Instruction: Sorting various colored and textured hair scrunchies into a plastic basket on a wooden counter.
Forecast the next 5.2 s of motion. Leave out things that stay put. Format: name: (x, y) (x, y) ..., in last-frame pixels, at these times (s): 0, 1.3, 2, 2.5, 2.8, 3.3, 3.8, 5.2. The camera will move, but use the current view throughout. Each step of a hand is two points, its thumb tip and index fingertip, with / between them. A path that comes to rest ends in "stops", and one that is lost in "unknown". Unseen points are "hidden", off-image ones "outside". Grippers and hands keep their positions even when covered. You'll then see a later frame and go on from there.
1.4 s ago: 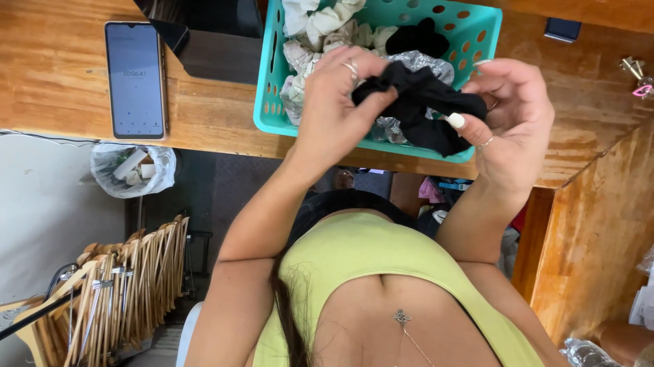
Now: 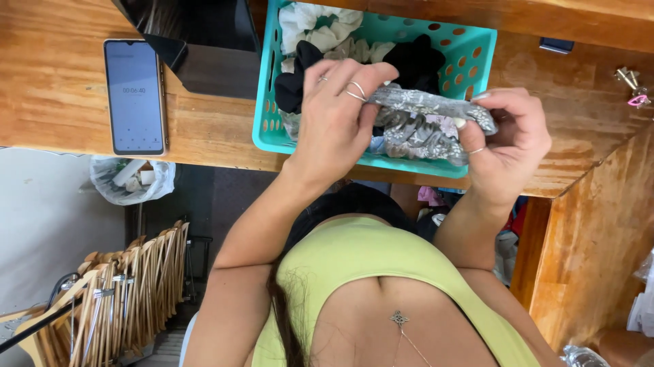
black scrunchie: (293, 82) (428, 119) (522, 110) (528, 126) stops
blue-grey patterned scrunchie: (429, 118) (554, 135) stops
cream patterned scrunchie: (350, 51) (350, 51) (352, 59) (390, 91) (408, 108) (424, 139) (514, 106) (512, 116)
white scrunchie: (319, 25) (319, 25) (319, 25) (319, 25) (319, 25) (319, 25) (319, 17) (418, 105)
left hand: (357, 102)/(392, 75) (357, 108)/(357, 104) (319, 96)/(360, 73) (360, 94)/(370, 84) (357, 87)/(355, 82) (392, 117)/(409, 105) (324, 74)/(333, 57) (430, 120)/(425, 99)
right hand: (464, 118)/(485, 102) (467, 111)/(486, 102) (549, 94)/(569, 90) (512, 115)/(538, 92) (444, 122)/(466, 102) (428, 148)/(459, 99) (553, 96)/(569, 96) (435, 114)/(444, 90)

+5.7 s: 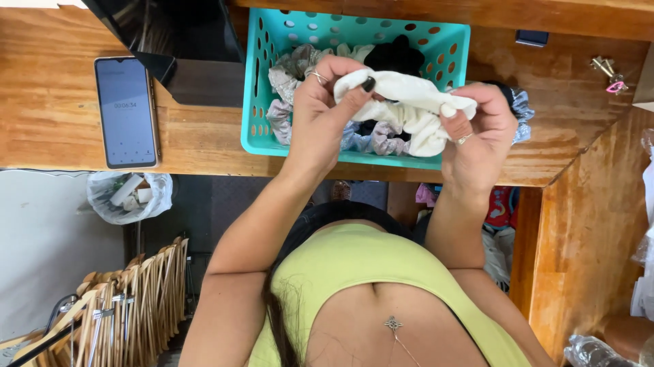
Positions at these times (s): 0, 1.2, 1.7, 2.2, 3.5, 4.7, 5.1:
white scrunchie: (407, 106) (398, 118) (499, 98) (504, 92) stops
light blue floral scrunchie: (353, 138) (353, 138) (353, 138) (358, 110) (416, 95) (528, 81) (528, 81)
beige satin scrunchie: (291, 73) (291, 73) (291, 73) (291, 73) (291, 73) (322, 57) (380, 115)
left hand: (369, 87)/(366, 76) (409, 133)/(405, 75) (369, 88)/(367, 61) (330, 114)/(337, 116) (394, 123)/(380, 54) (296, 74)/(301, 73) (344, 89)/(341, 83)
right hand: (445, 107)/(456, 97) (414, 133)/(429, 89) (523, 105)/(549, 96) (512, 97)/(537, 81) (419, 120)/(454, 62) (560, 78)/(599, 66) (409, 140)/(406, 71)

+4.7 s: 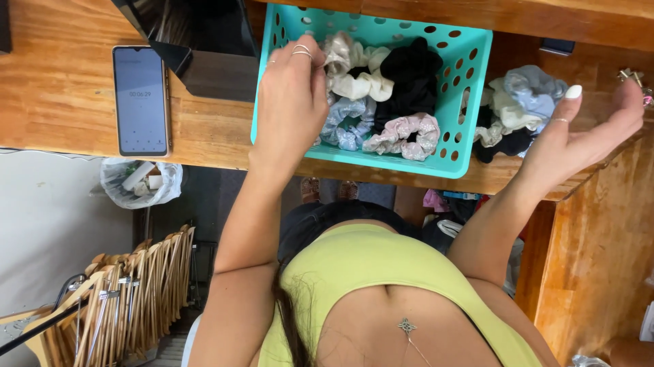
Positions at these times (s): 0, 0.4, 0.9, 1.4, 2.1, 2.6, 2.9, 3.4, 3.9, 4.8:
beige satin scrunchie: (337, 56) (392, 119) (407, 110) (403, 117) (432, 97) (464, 98) (530, 82) (513, 79) stops
white scrunchie: (366, 73) (366, 73) (366, 73) (366, 73) (366, 73) (366, 73) (362, 77) (371, 85) (397, 115) (501, 105)
left hand: (310, 71)/(315, 71) (358, 90)/(354, 84) (352, 93)/(353, 91) (378, 95)/(373, 93) (400, 127)/(385, 69) (370, 108)/(374, 54) (349, 109)/(338, 76) (345, 73)/(353, 77) (349, 96)/(358, 97) (373, 111)/(375, 80)
right hand: (584, 89)/(627, 79) (421, 145)/(422, 74) (445, 120)/(470, 95) (415, 127)/(428, 98) (456, 104)/(478, 78) (471, 117)/(516, 85) (536, 95)/(580, 72) (523, 87)/(549, 80) (439, 120)/(458, 98) (522, 104)/(553, 101)

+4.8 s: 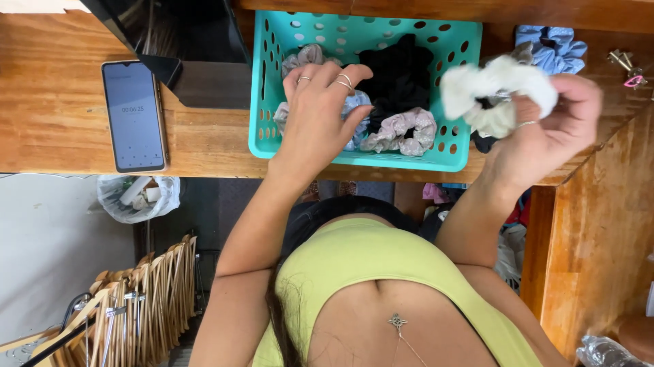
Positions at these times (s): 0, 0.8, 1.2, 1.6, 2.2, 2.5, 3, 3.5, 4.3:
white scrunchie: (497, 94) (497, 79) stops
light blue floral scrunchie: (356, 114) (353, 81) (394, 95) (404, 92) (400, 96) (512, 85) (542, 105) stops
pink floral scrunchie: (282, 115) (282, 115) (282, 115) (282, 115) (282, 115) (312, 113) (355, 111) (392, 109) (412, 96)
left hand: (369, 109)/(369, 77) (366, 111)/(351, 92) (387, 136)/(382, 85) (378, 121)/(369, 63) (352, 110)/(350, 78) (352, 109)/(363, 73) (311, 95)/(312, 100) (350, 100)/(351, 92) (392, 127)/(372, 58)
right hand: (517, 91)/(549, 86) (517, 99)/(525, 93) (423, 120)/(431, 82) (443, 115)/(464, 83) (419, 134)/(461, 81) (515, 105)/(578, 74) (583, 109)/(607, 80) (428, 142)/(474, 65) (449, 107)/(473, 76)

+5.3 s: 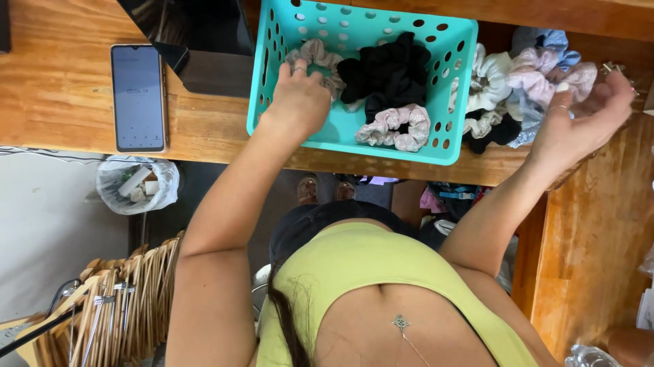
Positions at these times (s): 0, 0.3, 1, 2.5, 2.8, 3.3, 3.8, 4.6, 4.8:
pink floral scrunchie: (552, 77) (560, 51) stops
pink floral scrunchie: (315, 63) (319, 69) (382, 94) (515, 74) (488, 55) stops
pink floral scrunchie: (395, 127) (395, 127) (395, 127) (387, 112) (378, 100) (397, 91) (399, 87) (397, 102) (479, 89)
left hand: (314, 104)/(318, 104) (312, 115)/(311, 110) (349, 77)/(343, 71) (377, 132)/(371, 125) (381, 113)/(356, 104) (382, 121)/(380, 78) (363, 116)/(361, 66) (360, 101)/(358, 85) (388, 112)/(386, 43)
right hand: (569, 97)/(611, 74) (583, 105)/(613, 87) (420, 100)/(436, 79) (539, 74)/(559, 75) (528, 82)/(556, 69) (407, 118)/(431, 83) (419, 118)/(453, 71) (432, 103)/(441, 95) (523, 90)/(536, 84)

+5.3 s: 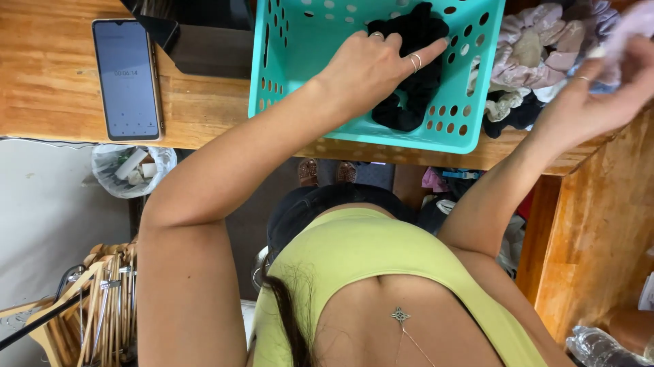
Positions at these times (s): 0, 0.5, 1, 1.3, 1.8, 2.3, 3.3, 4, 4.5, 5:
pink floral scrunchie: (621, 36) (608, 37) stops
black scrunchie: (393, 36) (417, 31) (414, 78) (415, 76) (410, 64) (411, 88) (406, 83) (511, 53) (585, 31) (564, 32)
black scrunchie: (421, 24) (421, 24) (421, 24) (421, 24) (421, 24) (421, 24) (421, 24) (412, 35) (437, 37) (459, 12)
left hand: (385, 58)/(443, 41) (399, 33)/(400, 32) (399, 79)/(389, 37) (392, 67)/(379, 11) (375, 84)/(392, 60) (400, 95)/(390, 55) (402, 76)/(406, 19) (354, 51)/(407, 33) (401, 43)/(406, 38) (425, 61)/(433, 20)
right hand: (602, 63)/(633, 40) (523, 73)/(579, 41) (461, 79)/(484, 50) (464, 67)/(482, 42) (456, 107)/(450, 47) (425, 79)/(437, 69) (428, 95)/(445, 53) unknown

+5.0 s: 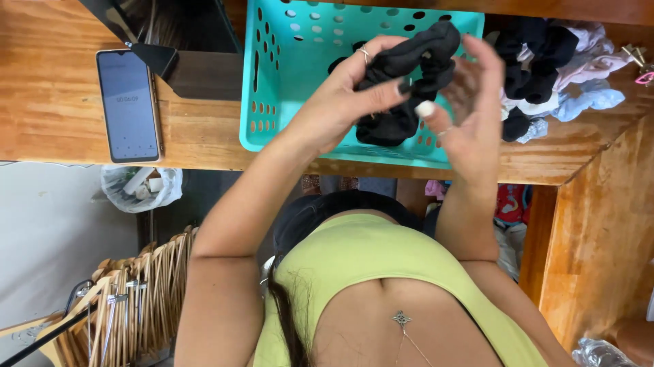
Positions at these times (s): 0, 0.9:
black scrunchie: (411, 61) (406, 116)
left hand: (401, 89)/(409, 49) (391, 109)/(401, 96)
right hand: (430, 105)/(466, 45) (446, 96)/(455, 75)

